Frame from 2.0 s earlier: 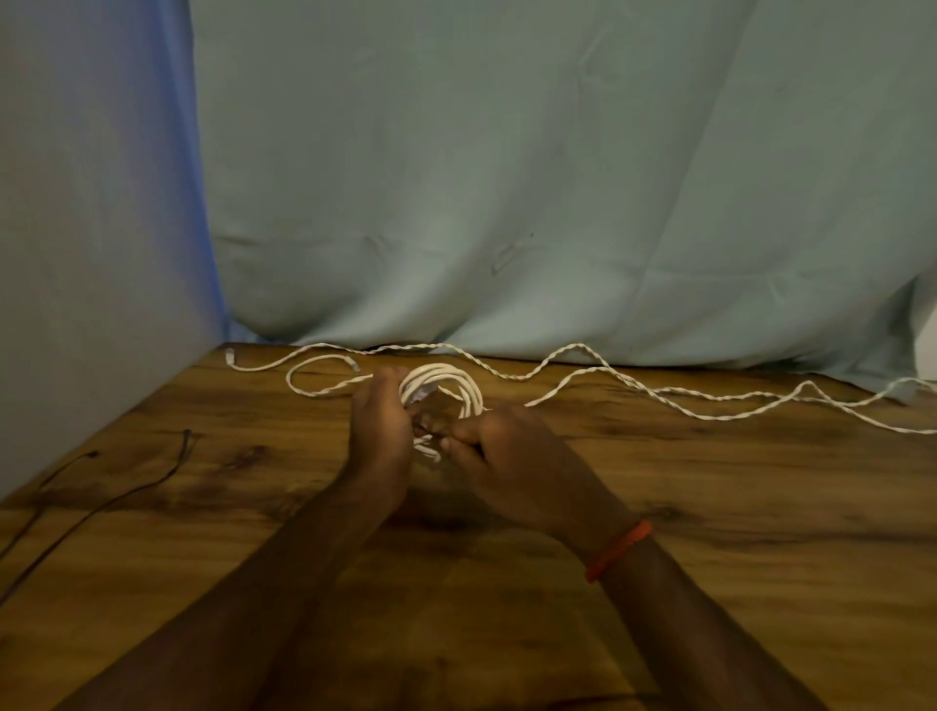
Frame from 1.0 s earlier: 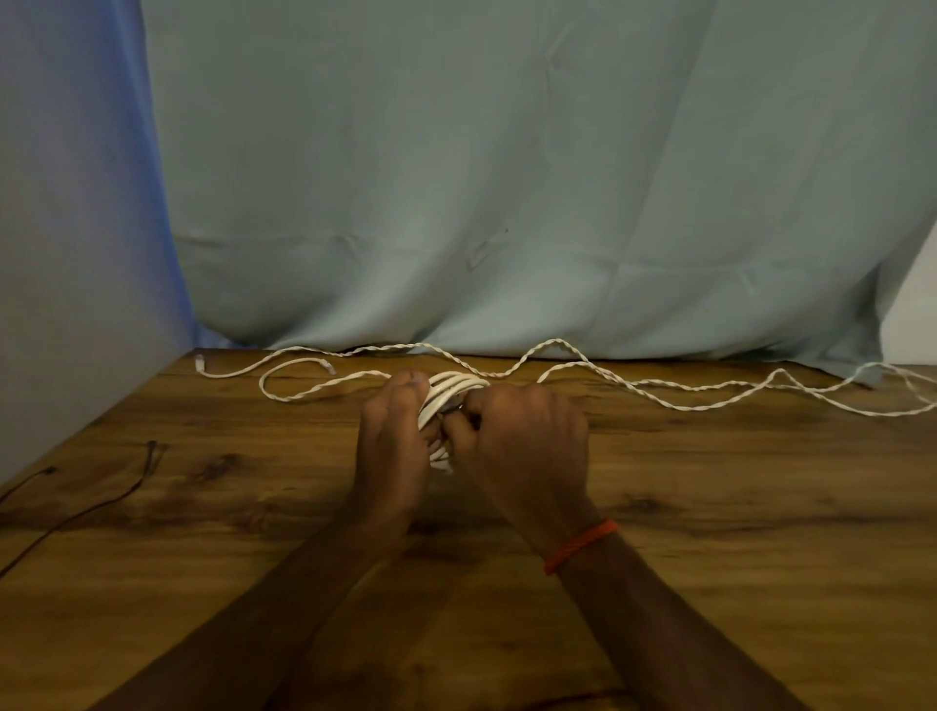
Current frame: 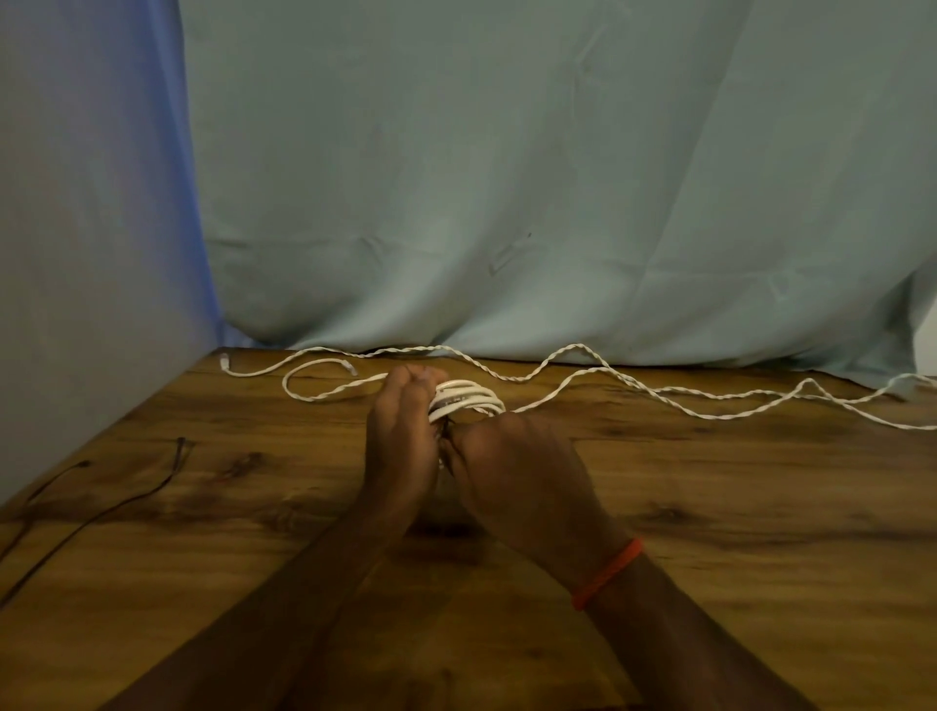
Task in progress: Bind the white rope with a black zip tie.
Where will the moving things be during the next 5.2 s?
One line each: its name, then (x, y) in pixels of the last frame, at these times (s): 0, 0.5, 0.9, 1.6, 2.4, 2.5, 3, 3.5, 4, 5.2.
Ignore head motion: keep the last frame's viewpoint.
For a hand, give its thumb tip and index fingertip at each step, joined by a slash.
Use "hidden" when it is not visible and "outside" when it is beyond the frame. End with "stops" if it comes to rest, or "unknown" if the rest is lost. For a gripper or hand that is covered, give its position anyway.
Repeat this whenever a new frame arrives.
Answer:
coiled white cable: (461, 408) (471, 401) (459, 399) (452, 407) (476, 449) (475, 447) (467, 454) (472, 442) (474, 455) (482, 456)
black zip tie: (444, 427) (444, 373) (435, 376) (420, 380) (486, 403) (485, 404) (477, 394) (489, 407) (497, 423) (485, 396)
left hand: (429, 376)/(452, 375) (426, 375)/(440, 349) (417, 374)/(450, 356) (423, 371)/(445, 380) (472, 388)/(482, 370) (475, 389)/(479, 364) (467, 389)/(476, 379) (481, 386)/(487, 364) (473, 394)/(487, 403) (471, 385)/(495, 376)
right hand: (449, 443)/(454, 439) (472, 395)/(450, 418) (445, 412)/(430, 428) (438, 425)/(454, 427) (487, 385)/(503, 371) (488, 385)/(495, 371) (467, 403)/(468, 376) (499, 385)/(483, 366) (499, 402)/(481, 398) (495, 389)/(499, 379)

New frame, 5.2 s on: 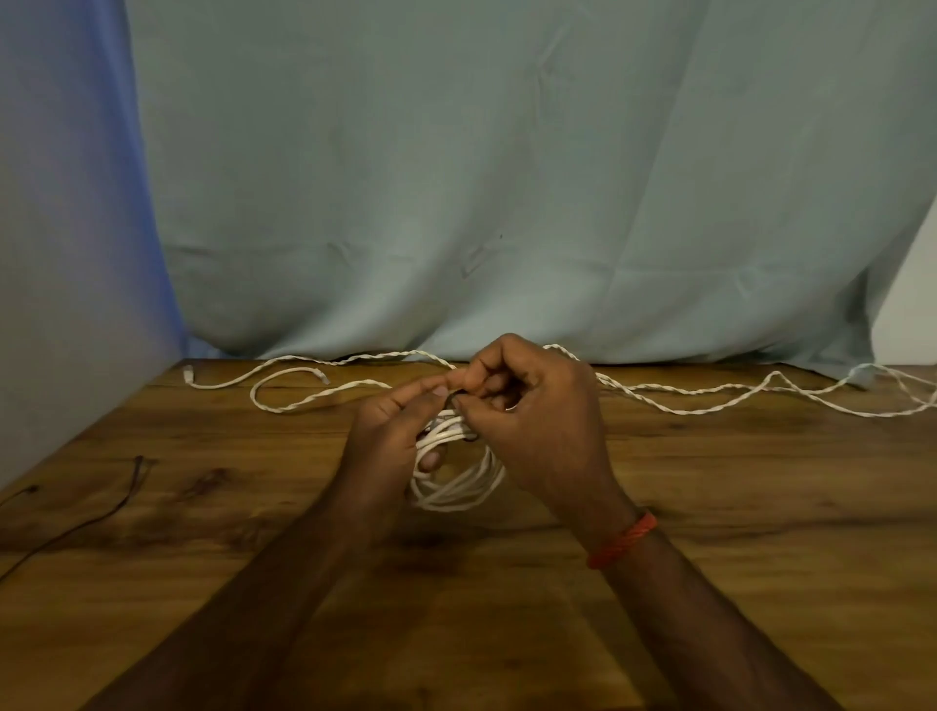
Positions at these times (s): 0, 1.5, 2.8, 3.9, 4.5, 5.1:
coiled white cable: (455, 462) (432, 438) (430, 450) (463, 469) (544, 454) outside
black zip tie: (455, 400) (441, 404) (426, 415) (458, 405) (565, 397) outside
left hand: (441, 390)/(466, 380) (415, 375)/(422, 392) (399, 375)/(412, 390) (435, 383)/(468, 403) (537, 454)/(546, 443) outside
right hand: (465, 393)/(467, 383) (451, 407)/(451, 414) (442, 426)/(442, 431) (448, 425)/(441, 397) (553, 406)/(560, 388) outside

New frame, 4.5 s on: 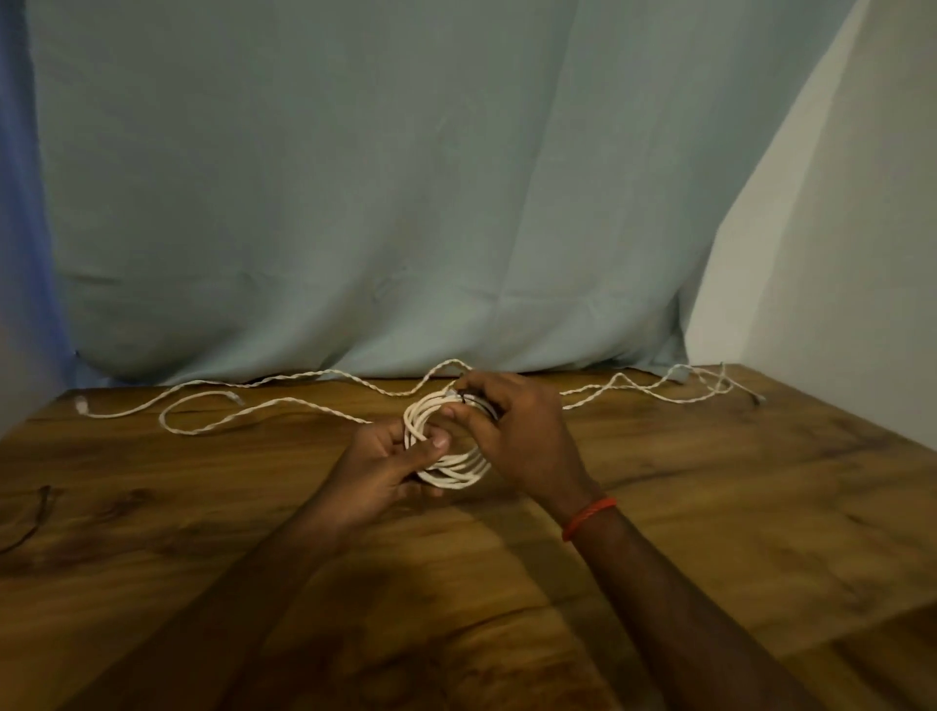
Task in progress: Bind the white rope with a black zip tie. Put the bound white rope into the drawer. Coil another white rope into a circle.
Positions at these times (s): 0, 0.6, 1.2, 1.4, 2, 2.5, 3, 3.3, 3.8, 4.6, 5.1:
coiled white cable: (448, 440) (743, 541) outside outside outside outside hidden hidden hidden hidden hidden
black zip tie: (461, 396) (783, 498) outside outside hidden hidden hidden hidden hidden hidden hidden
twisted white cable: (578, 399) (578, 399) (578, 399) (578, 399) (578, 399) (578, 399) (578, 399) (578, 399) (578, 399) (578, 399) (375, 410)
left hand: (443, 440)/(450, 433) (721, 539)/(732, 529) outside outside outside outside outside outside (810, 489)/(730, 417) (363, 424)/(337, 391) (275, 426)/(244, 390)
right hand: (453, 403)/(457, 389) (765, 516)/(770, 475) outside outside outside outside outside outside (802, 473)/(799, 436) (377, 448)/(382, 414) (295, 440)/(305, 392)

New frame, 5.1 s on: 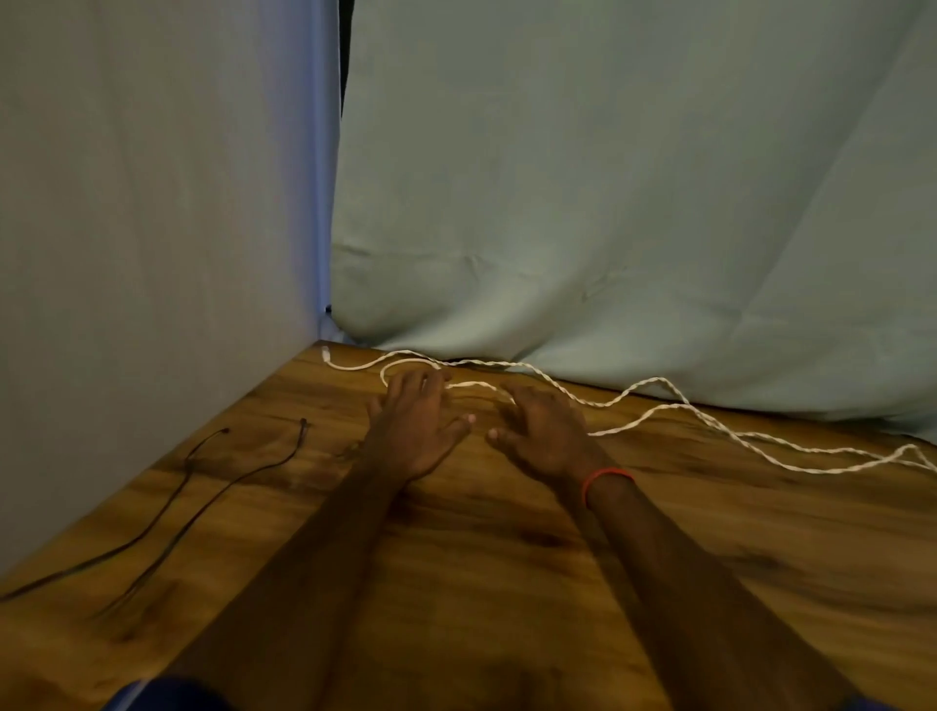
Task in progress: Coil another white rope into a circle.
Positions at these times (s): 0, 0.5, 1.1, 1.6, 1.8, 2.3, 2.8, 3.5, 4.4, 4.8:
twisted white cable: (615, 430) (558, 396) (586, 365) (519, 471) (502, 470) (535, 418) (501, 398) (488, 433) (508, 422) (470, 385)
left hand: (473, 411)/(450, 369) (440, 415)/(431, 408) (465, 358)/(490, 353) (495, 344)/(516, 367) (542, 387)/(554, 397) (559, 399)/(554, 453) (511, 351)/(527, 382) (501, 343)/(532, 369) (553, 386)/(539, 416) (472, 335)/(480, 366)
right hand: (488, 429)/(501, 383) (556, 405)/(562, 422) (652, 414)/(656, 423) (562, 469)/(565, 465) (554, 464)/(545, 456) (606, 390)/(633, 403) (588, 426)/(596, 404) (560, 472)/(562, 472) (631, 408)/(630, 410) (636, 415)/(627, 398)

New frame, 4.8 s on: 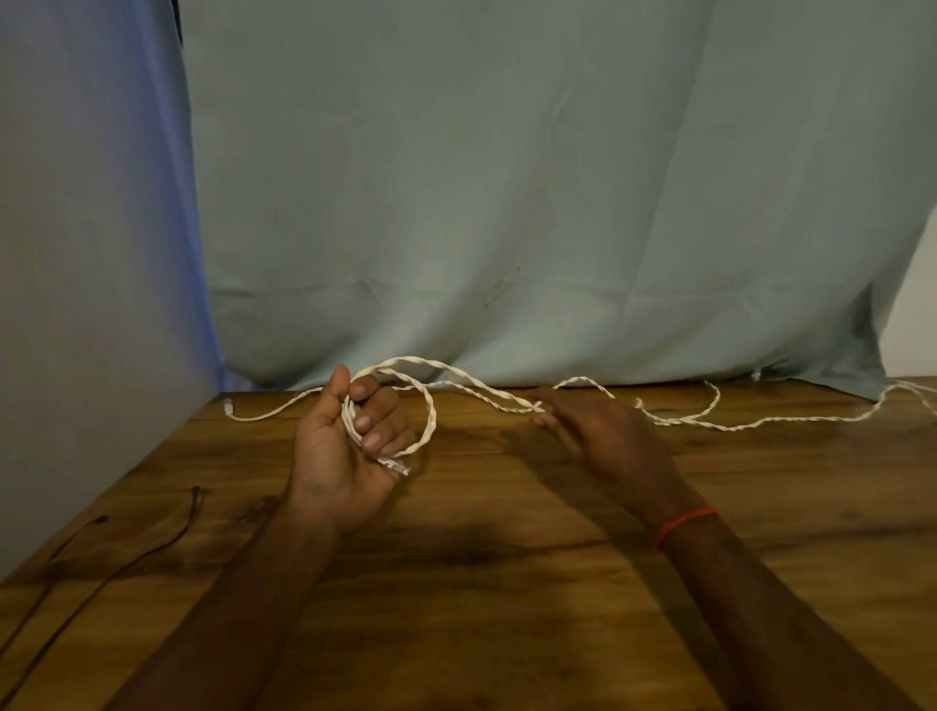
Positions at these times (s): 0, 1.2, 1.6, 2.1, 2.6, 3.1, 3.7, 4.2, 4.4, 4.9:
twisted white cable: (392, 409) (426, 406) (455, 428) (461, 453) (428, 431) (388, 408) (438, 418) (426, 400) (451, 409) (452, 418)
left hand: (356, 364)/(365, 396) (450, 401)/(463, 401) (473, 427)/(469, 441) (474, 436)/(470, 466) (408, 377)/(396, 419) (335, 360)/(359, 395) (409, 380)/(454, 430) (442, 395)/(457, 406) (475, 425)/(485, 405) (465, 420)/(472, 426)
right hand: (536, 414)/(530, 396) (438, 488)/(447, 483) (520, 452)/(501, 445) (566, 376)/(562, 379) (532, 397)/(548, 411) (521, 431)/(522, 429) (463, 484)/(452, 480) (462, 472)/(476, 465) (450, 483)/(474, 474) (450, 477)/(447, 474)

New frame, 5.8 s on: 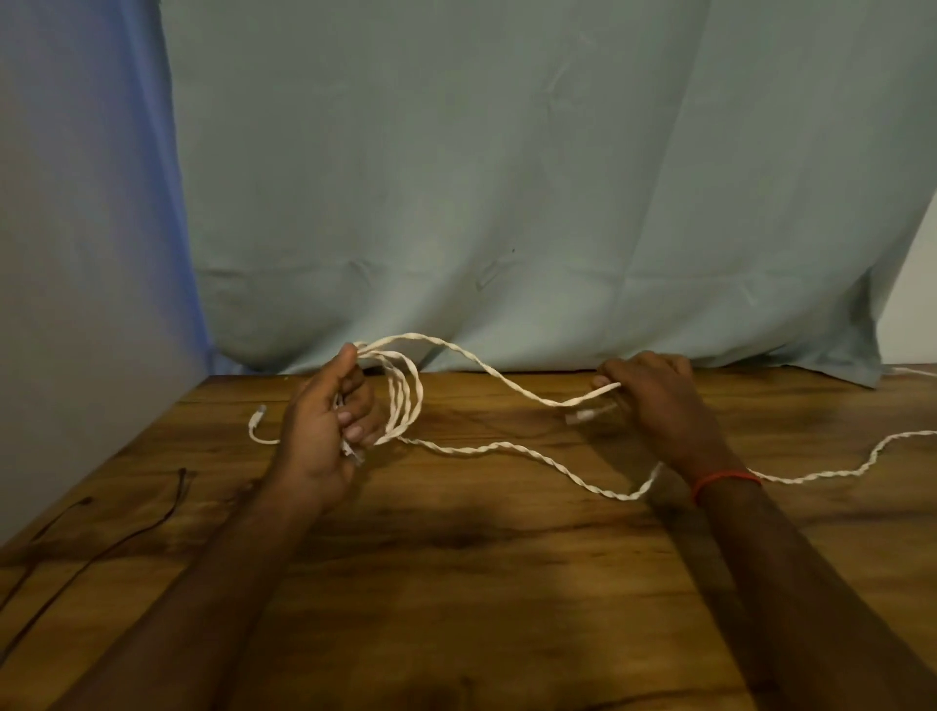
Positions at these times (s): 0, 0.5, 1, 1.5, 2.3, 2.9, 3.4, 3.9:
twisted white cable: (385, 393) (367, 393) (354, 388) (427, 420) (452, 421) (481, 451) (466, 444) (452, 444)
left hand: (351, 346)/(348, 390) (324, 341)/(330, 387) (322, 339)/(366, 373) (434, 381)/(447, 390) (424, 375)/(467, 393) (503, 430)/(492, 437) (448, 414)/(413, 443) (431, 404)/(415, 429)
right hand: (600, 384)/(599, 391) (570, 356)/(583, 369) (436, 481)/(451, 487) (487, 380)/(489, 406) (498, 378)/(495, 382) (486, 388)/(500, 375) (475, 432)/(467, 405) (457, 423)/(460, 396)

